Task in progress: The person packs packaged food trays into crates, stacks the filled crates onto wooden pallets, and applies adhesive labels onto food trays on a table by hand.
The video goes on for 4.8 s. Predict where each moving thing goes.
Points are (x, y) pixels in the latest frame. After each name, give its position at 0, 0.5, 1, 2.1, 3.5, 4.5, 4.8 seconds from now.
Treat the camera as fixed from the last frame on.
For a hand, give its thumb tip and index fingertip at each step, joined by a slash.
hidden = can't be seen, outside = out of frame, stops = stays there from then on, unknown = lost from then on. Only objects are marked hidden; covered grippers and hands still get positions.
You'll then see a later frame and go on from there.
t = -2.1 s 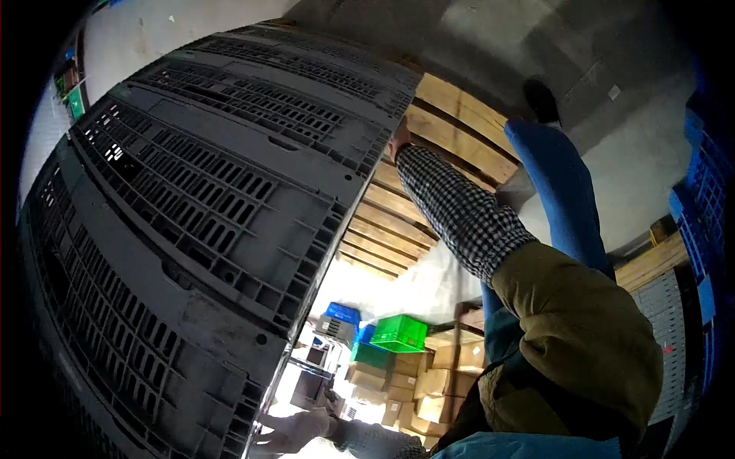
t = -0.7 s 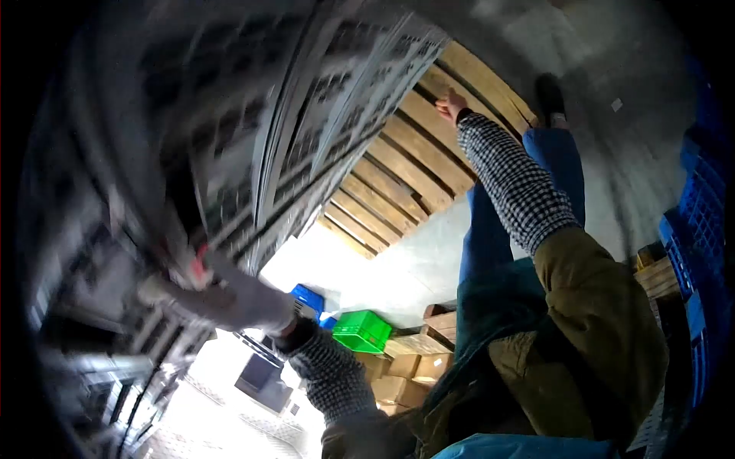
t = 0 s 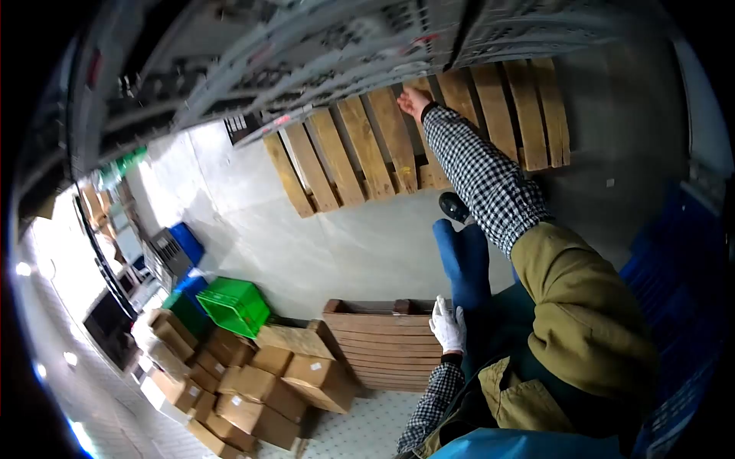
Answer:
left hand: (461, 308)/(441, 297) (457, 309)/(445, 300) (462, 313)/(451, 304) (445, 317)/(430, 307) (354, 310)/(347, 297) (355, 317)/(346, 305) (351, 317)/(345, 307)
right hand: (403, 86)/(402, 89) (394, 71)/(391, 71) (392, 72)/(388, 71) (399, 68)/(396, 70) (362, 58)/(378, 39) (286, 121)/(284, 120) (291, 120)/(287, 117)

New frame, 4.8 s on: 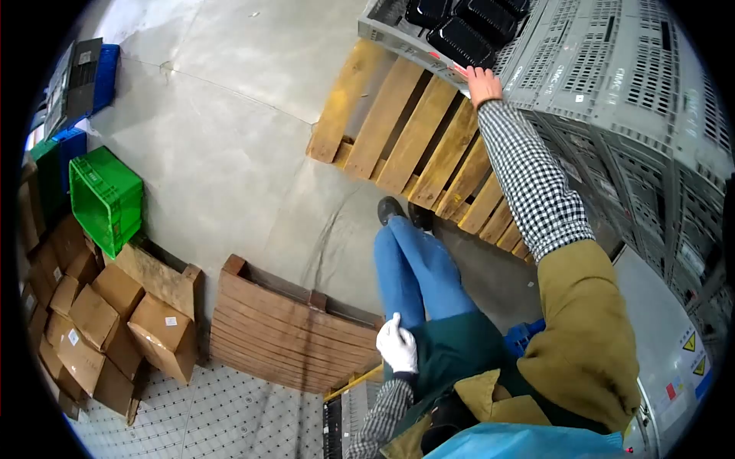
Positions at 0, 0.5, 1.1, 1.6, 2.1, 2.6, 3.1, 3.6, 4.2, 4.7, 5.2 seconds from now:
gray folding crate: (78, 78) (78, 78) (78, 78) (78, 78) (78, 78) (73, 94) (68, 86) (72, 89) hidden hidden hidden
left hand: (399, 329)/(398, 316) (271, 378)/(262, 366) (133, 300)/(142, 295) (48, 191)/(53, 191) unknown
right hand: (472, 82)/(471, 74) (474, 299)/(486, 290) (108, 233)/(120, 202) unknown

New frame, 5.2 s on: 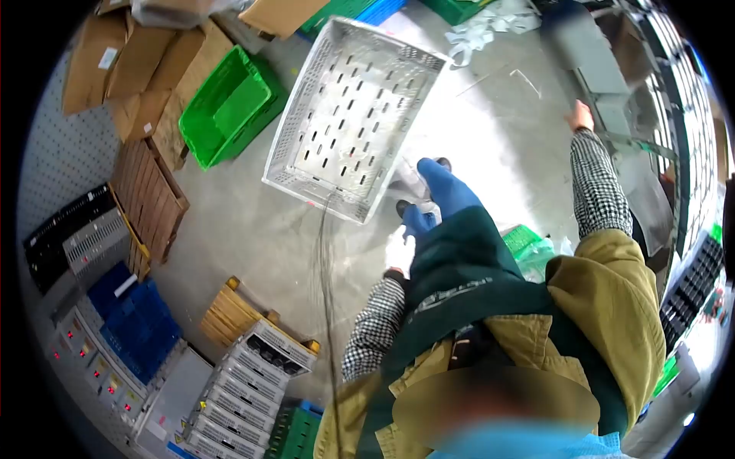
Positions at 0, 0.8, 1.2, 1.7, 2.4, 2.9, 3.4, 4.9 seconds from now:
pair of black bean sprout trays: hidden hidden hidden hidden hidden (346, 123) (317, 143) (317, 143)
pair of black bean sprout trays: hidden hidden hidden hidden hidden (397, 53) (342, 53) (342, 53)
left hand: (410, 236)/(402, 228) outside unknown
right hand: (563, 107)/(570, 102) (675, 86)/(671, 89) unknown

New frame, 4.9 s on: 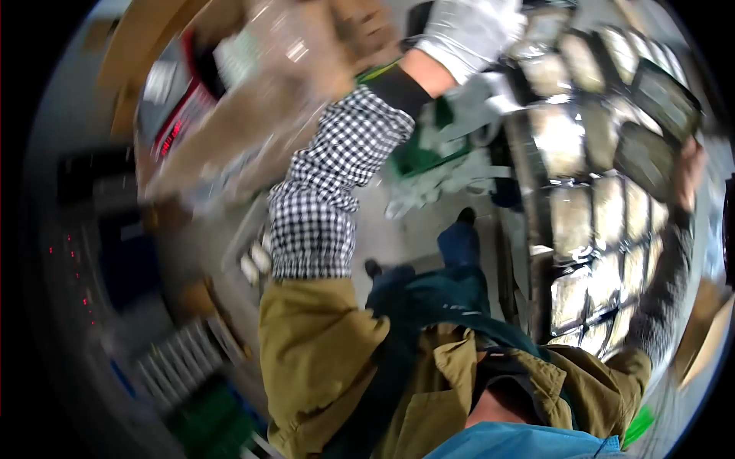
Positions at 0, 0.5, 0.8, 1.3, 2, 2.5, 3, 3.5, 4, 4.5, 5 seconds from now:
gray folding crate: hidden hidden hidden hidden hidden hidden hidden (320, 423) (320, 423) (320, 423) (367, 442)
pair of black bean sprout trays: (534, 29) (257, 302) (230, 279) (251, 265) (251, 265) (251, 265) (251, 265) (251, 265) (251, 265) (251, 265) hidden
pair of black bean sprout trays: (657, 130) (297, 278) (248, 257) (269, 237) (269, 237) (269, 237) (269, 237) (269, 237) (269, 237) (269, 237) hidden
pair of black bean sprout trays: (682, 276) (682, 276) (682, 276) (682, 276) (682, 276) (686, 217) (681, 283) (350, 277) (285, 267) (285, 267) hidden
left hand: (516, 24)/(503, 18) (247, 289)/(244, 287) (231, 287)/(229, 286) (263, 272)/(268, 269) (323, 276)/(319, 271) (386, 254)/(385, 256) (398, 260)/(397, 260) (333, 330)/(339, 326) (366, 387)/(367, 385) (381, 399)/(378, 403) (383, 422)/(383, 427)
right hand: (684, 140)/(686, 141) (279, 261)/(277, 254) (247, 270)/(242, 270) (274, 263)/(271, 258) (668, 289)/(673, 291) (691, 269)/(689, 268) (692, 294)/(694, 299) (320, 290)/(321, 282) (291, 298)/(288, 295) (310, 307)/(311, 303) (337, 428)/(337, 426)

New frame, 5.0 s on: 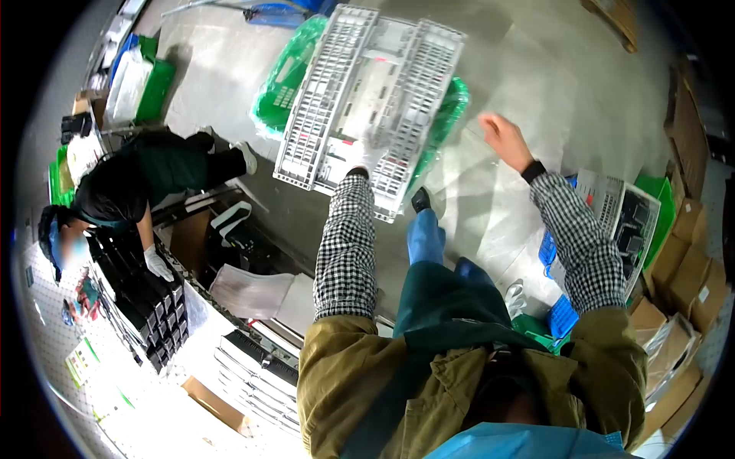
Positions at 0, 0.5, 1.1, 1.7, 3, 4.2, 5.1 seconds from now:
gray folding crate: (370, 109) (353, 96) (341, 110) (337, 112) hidden hidden (362, 88)
pair of black bean sprout trays: outside outside outside outside outside outside (373, 242)
left hand: (379, 150)/(362, 130) (369, 138)/(347, 132) (349, 149)/(339, 154) (313, 197)/(295, 184) outside outside outside
right hand: (486, 125)/(484, 123) (336, 74)/(339, 82) (377, 52)/(379, 43) (413, 10)/(391, 7) outside outside (399, 201)/(412, 198)

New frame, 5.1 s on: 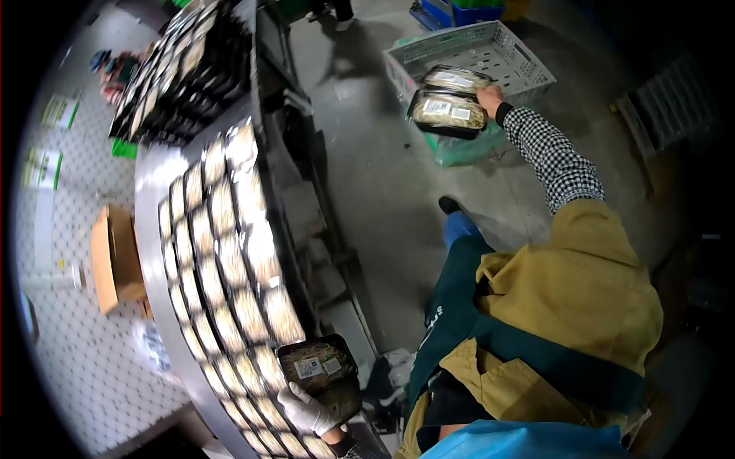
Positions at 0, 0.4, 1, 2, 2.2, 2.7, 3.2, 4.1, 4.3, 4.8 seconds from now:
pair of black bean sprout trays: (322, 379) (383, 167) (421, 86) stops
pair of black bean sprout trays: (450, 100) (486, 59) (475, 62) stops
pair of black bean sprout trays: outside outside outside outside outside outside outside (458, 82) (451, 76) (438, 86)
left hand: (292, 383)/(289, 388) (381, 80)/(375, 83) (420, 63)/(414, 46) (403, 441)/(401, 440) (412, 440)/(413, 436) (432, 417)/(435, 412) (413, 431)/(413, 426) (373, 283)/(374, 283) (360, 256)/(361, 256) (414, 275)/(415, 275)
right hand: (478, 88)/(481, 95) (500, 65)/(501, 70) (492, 77)/(489, 79) outside outside outside outside (455, 76)/(458, 76) (444, 62)/(449, 62) (398, 108)/(401, 107)

